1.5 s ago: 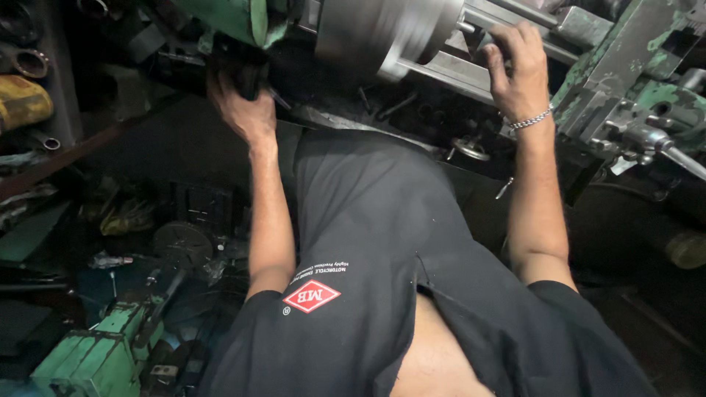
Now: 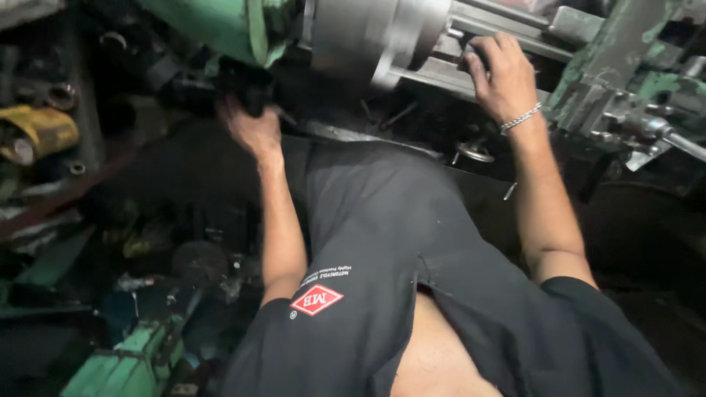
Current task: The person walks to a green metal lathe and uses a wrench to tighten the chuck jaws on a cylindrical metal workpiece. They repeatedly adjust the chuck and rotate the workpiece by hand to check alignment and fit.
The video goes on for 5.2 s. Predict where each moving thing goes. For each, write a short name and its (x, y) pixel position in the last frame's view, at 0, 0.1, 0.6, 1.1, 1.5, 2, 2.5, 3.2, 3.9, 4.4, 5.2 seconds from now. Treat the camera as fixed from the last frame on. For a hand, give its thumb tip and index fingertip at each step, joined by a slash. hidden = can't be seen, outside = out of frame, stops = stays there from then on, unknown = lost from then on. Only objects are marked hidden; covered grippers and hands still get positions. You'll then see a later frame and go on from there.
steel T-handle chuck wrench: hidden hidden hidden hidden hidden hidden hidden hidden (456, 160) (494, 139) (498, 58)
round steel lathe chuck: (355, 35) (355, 35) (355, 35) (355, 35) (355, 35) (355, 35) (355, 35) (355, 35) (349, 3) outside outside
small dark metal piece: (469, 55) (472, 49) (441, 40) (440, 42) (446, 52) hidden hidden hidden hidden hidden hidden
left hand: (267, 90)/(226, 79) (266, 86)/(222, 77) (265, 87)/(227, 80) (268, 85)/(216, 75) (270, 82)/(216, 75) (274, 104)/(224, 75) (205, 76)/(197, 64) (203, 107)/(186, 89) (334, 43)/(333, 20) outside (330, 66)/(323, 76)
right hand: (470, 61)/(475, 49) (470, 53)/(478, 40) (439, 45)/(443, 30) (446, 45)/(449, 33) (452, 44)/(456, 38) (331, 97)/(334, 88) (352, 104)/(349, 84) (353, 102)/(345, 85) (482, 146)/(459, 152) (495, 151)/(478, 150) (516, 62)/(511, 56)

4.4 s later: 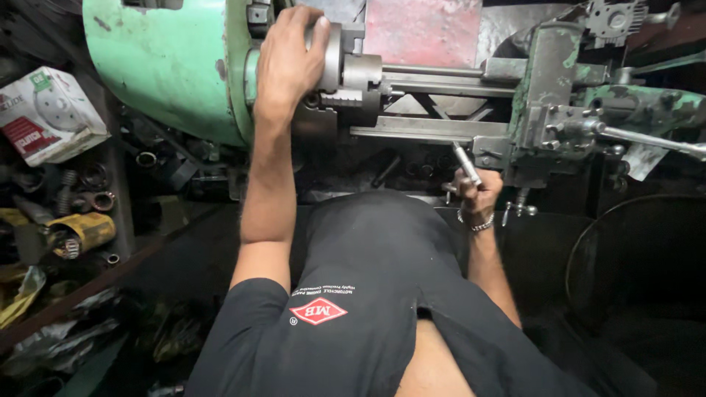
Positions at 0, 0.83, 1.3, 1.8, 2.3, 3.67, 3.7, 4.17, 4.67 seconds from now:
steel T-handle chuck wrench: (469, 171) (441, 103) (371, 82) (371, 89) (379, 82) (392, 68) (392, 66) (384, 68) (379, 91)
left hand: (322, 24)/(314, 12) (315, 142)/(309, 149) (316, 158)/(314, 159) (380, 92)/(367, 74) (379, 85)/(360, 81) (377, 72)/(357, 76) (375, 70)/(356, 75) (372, 71)/(354, 79) (401, 120)/(393, 106)
right hand: (471, 180)/(461, 184) (455, 103)/(451, 100) (381, 88)/(371, 69) (417, 90)/(430, 45) outside outside outside outside (417, 75)/(423, 50)

